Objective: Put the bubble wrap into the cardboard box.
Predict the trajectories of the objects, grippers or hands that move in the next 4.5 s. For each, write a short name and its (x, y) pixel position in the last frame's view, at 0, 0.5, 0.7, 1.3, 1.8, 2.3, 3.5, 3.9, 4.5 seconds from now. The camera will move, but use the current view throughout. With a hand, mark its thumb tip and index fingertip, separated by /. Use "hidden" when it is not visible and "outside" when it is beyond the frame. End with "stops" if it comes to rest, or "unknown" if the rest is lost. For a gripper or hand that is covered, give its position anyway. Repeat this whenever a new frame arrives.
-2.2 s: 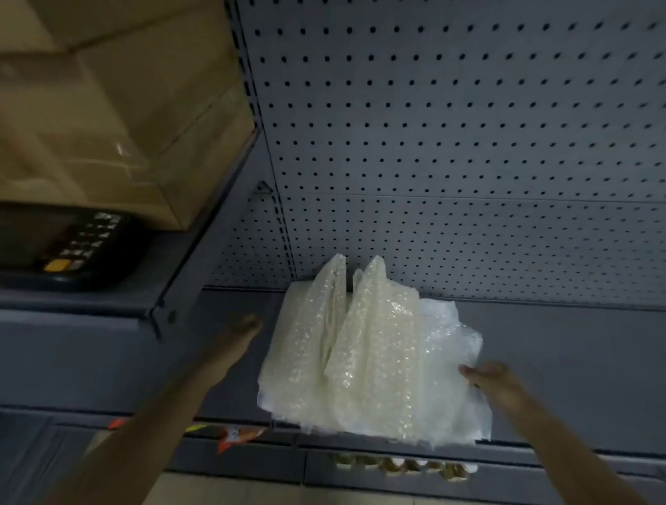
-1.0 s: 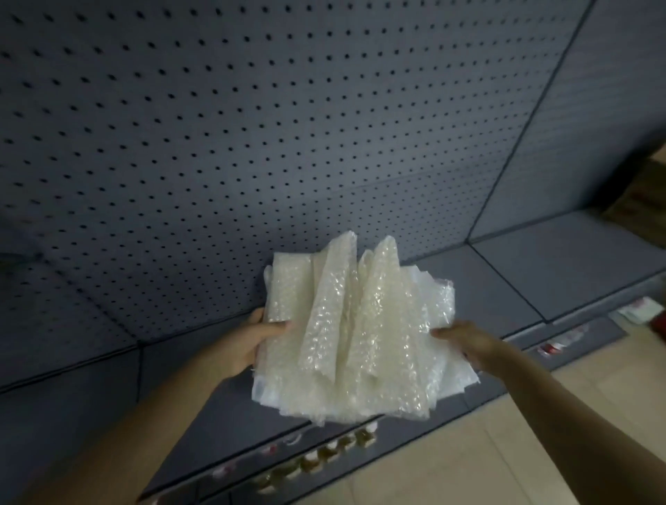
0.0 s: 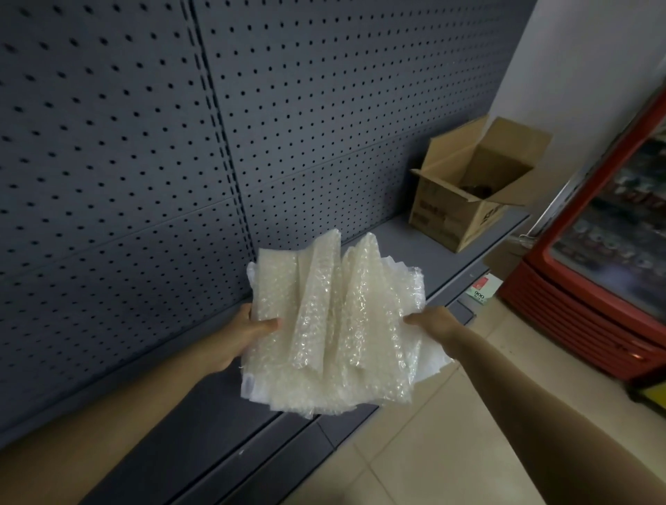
yellowish bubble wrap sheet: (302, 323) (355, 274) (356, 270) (360, 276) (365, 272) (351, 280) (392, 178) (450, 149) (519, 140)
folded yellowish bubble wrap: (369, 321) (414, 258) (412, 246) (411, 233) (481, 162) stops
clear bubble wrap sheet: (408, 302) (441, 235) (434, 219) (437, 208) (462, 182) stops
stack of white foam sheets: (429, 356) (466, 272) (454, 258) (461, 243) (439, 210) stops
left hand: (287, 319)/(281, 303) (352, 268)/(334, 259) (354, 261)/(330, 258) (366, 262)/(346, 277) (357, 227)/(344, 249) (347, 272)/(343, 277) (404, 179)/(394, 154) (450, 155)/(450, 123) (543, 146)/(521, 120)
right hand: (404, 318)/(410, 319) (431, 256)/(433, 258) (427, 245)/(428, 247) (422, 235)/(426, 232) (419, 213)/(421, 201) (412, 217)/(407, 201) (409, 168)/(393, 183) (468, 135)/(487, 74) (522, 145)/(509, 132)

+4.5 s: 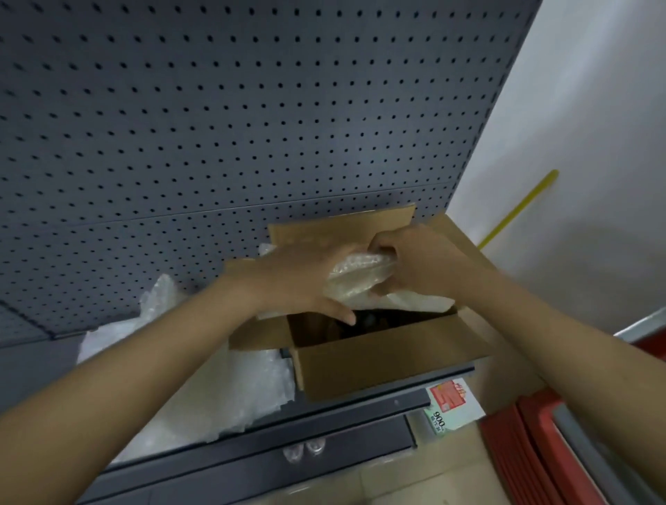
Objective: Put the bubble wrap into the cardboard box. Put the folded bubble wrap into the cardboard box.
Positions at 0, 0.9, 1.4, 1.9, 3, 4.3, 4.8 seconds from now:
yellowish bubble wrap sheet: (359, 279) (374, 325) (383, 319) (391, 321) (366, 337) (383, 330) (383, 330)
folded yellowish bubble wrap: (198, 380) (198, 380) (198, 380) (198, 380) (198, 380) (189, 353) (178, 365)
left hand: (363, 314)/(371, 246) (373, 318)/(367, 304) (367, 309)/(366, 292) (371, 317)/(368, 301) (346, 329)/(338, 324) (158, 354)/(126, 326) (120, 379)/(121, 353)
right hand: (371, 288)/(370, 254) (397, 315)/(386, 303) (360, 286)/(359, 294) (362, 281)/(355, 287) (398, 325)/(388, 326) (171, 373)/(207, 345) (171, 369)/(186, 370)

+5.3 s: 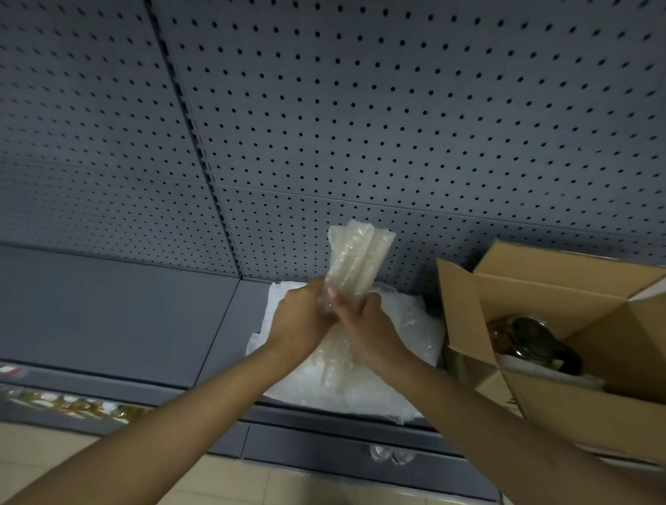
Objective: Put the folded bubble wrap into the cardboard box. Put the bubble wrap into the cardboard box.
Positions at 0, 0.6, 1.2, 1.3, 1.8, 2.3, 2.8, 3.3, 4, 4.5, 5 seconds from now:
folded yellowish bubble wrap: (349, 286) (382, 272) (588, 285) (618, 284) (617, 271) (541, 296) (522, 308) (488, 318) (535, 315) (544, 321) (544, 321)
folded cream paper: hidden hidden (361, 350) (361, 350) (361, 350) (361, 350) (361, 350) (361, 350) (361, 350) (361, 350) (320, 357)
left hand: (338, 306)/(334, 291) (349, 291)/(366, 254) (551, 277)/(534, 244) (575, 282)/(551, 255) (558, 352)/(547, 323) (563, 361)/(554, 334) (558, 366)/(549, 337) (538, 361)/(532, 343) (543, 345)/(536, 322) (389, 253)/(396, 248) (307, 341)/(313, 329)
right hand: (331, 288)/(349, 295) (389, 263)/(396, 252) (616, 270)/(581, 261) (651, 273)/(607, 265) (626, 281)/(613, 253) (563, 302)/(545, 278) (547, 313)/(525, 299) (515, 320)/(509, 322) (576, 318)/(559, 318) (483, 281)/(463, 273) (376, 338)/(406, 335)

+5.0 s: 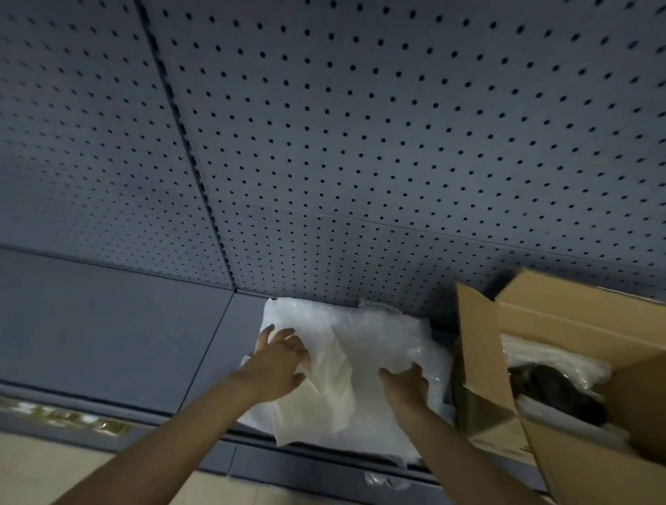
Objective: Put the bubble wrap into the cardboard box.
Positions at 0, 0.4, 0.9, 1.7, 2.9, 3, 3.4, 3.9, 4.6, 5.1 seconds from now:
clear bubble wrap sheet: (390, 349) (372, 324) (392, 288) (483, 357) (630, 309) (610, 313) (569, 369) (543, 350) (522, 355) (544, 351)
folded cream paper: (317, 390) (309, 393) (309, 378) stops
left hand: (304, 372)/(310, 356) (302, 352)/(311, 344) (360, 257)/(361, 255) (472, 337)/(472, 334) (662, 282)/(632, 292) (627, 306)/(583, 288) (577, 359)/(557, 327) (529, 340)/(522, 310) (518, 373)/(495, 339) (536, 381)/(556, 338)
right hand: (380, 368)/(411, 365) (382, 340)/(391, 333) (385, 319)/(397, 277) (483, 367)/(493, 337) (641, 348)/(664, 339) (636, 355)/(653, 343) (571, 381)/(553, 378) (523, 369)/(522, 358) (530, 386)/(533, 357) (519, 358)/(512, 358)

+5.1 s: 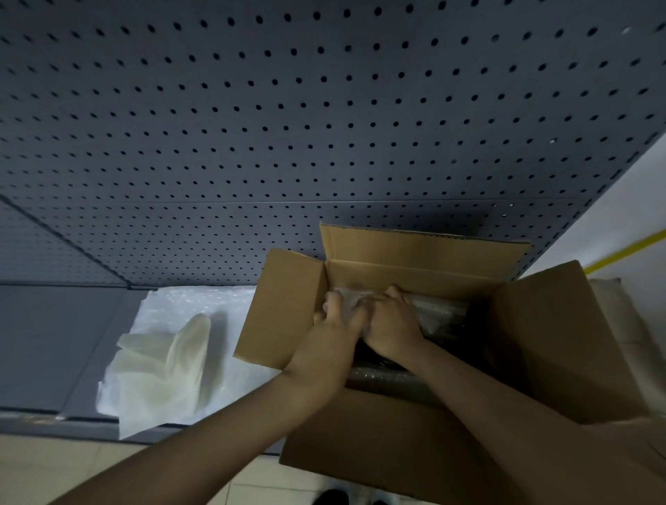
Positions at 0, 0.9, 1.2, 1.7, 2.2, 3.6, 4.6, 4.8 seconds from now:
clear bubble wrap sheet: (349, 307) (345, 347) (338, 358) (339, 335) stops
clear bubble wrap sheet: (229, 359) (229, 359) (229, 359) (229, 359) (229, 359) outside (367, 481) (501, 419)
left hand: (348, 339)/(369, 291) (348, 328)/(351, 328) (357, 337)/(355, 330) (329, 288)/(349, 268) (200, 321)/(212, 281) (63, 311)/(117, 273) (360, 380)/(399, 347) (426, 353)/(452, 316)
right hand: (353, 315)/(355, 315) (356, 330)/(364, 329) (349, 346)/(353, 324) (394, 314)/(387, 319) (265, 287)/(256, 285) (85, 344)/(112, 315) (429, 417)/(436, 393) (487, 450)/(520, 344)

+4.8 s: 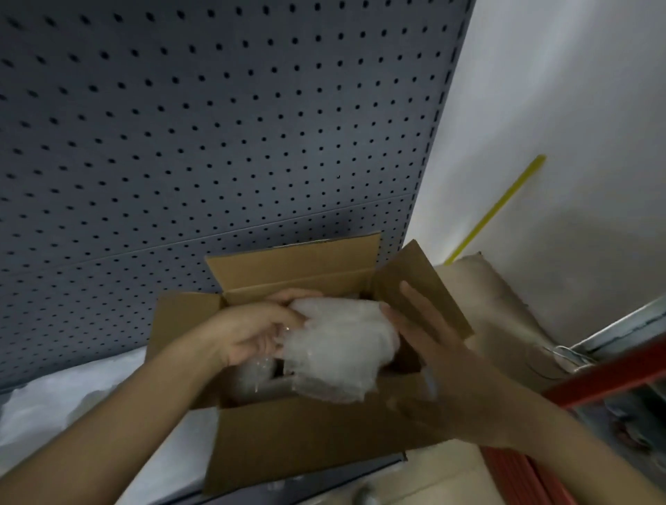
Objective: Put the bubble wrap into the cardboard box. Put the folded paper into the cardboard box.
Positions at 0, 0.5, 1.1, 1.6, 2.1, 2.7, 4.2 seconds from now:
clear bubble wrap sheet: (338, 347) (383, 275) (345, 323) (341, 325) (350, 323) hidden (99, 415)
folded cream paper: (88, 406) (88, 406) (88, 406) (88, 406) (88, 406) (88, 406) outside
left hand: (312, 336)/(331, 302) (333, 280)/(331, 283) (314, 359)/(329, 328) (310, 361)/(328, 329) (312, 362)/(331, 330) (191, 354)/(197, 342) outside
right hand: (372, 394)/(370, 303) (397, 268)/(390, 242) (352, 312)/(354, 314) (354, 335)/(340, 308) (364, 317)/(352, 292) (290, 332)/(285, 329) outside/(17, 396)

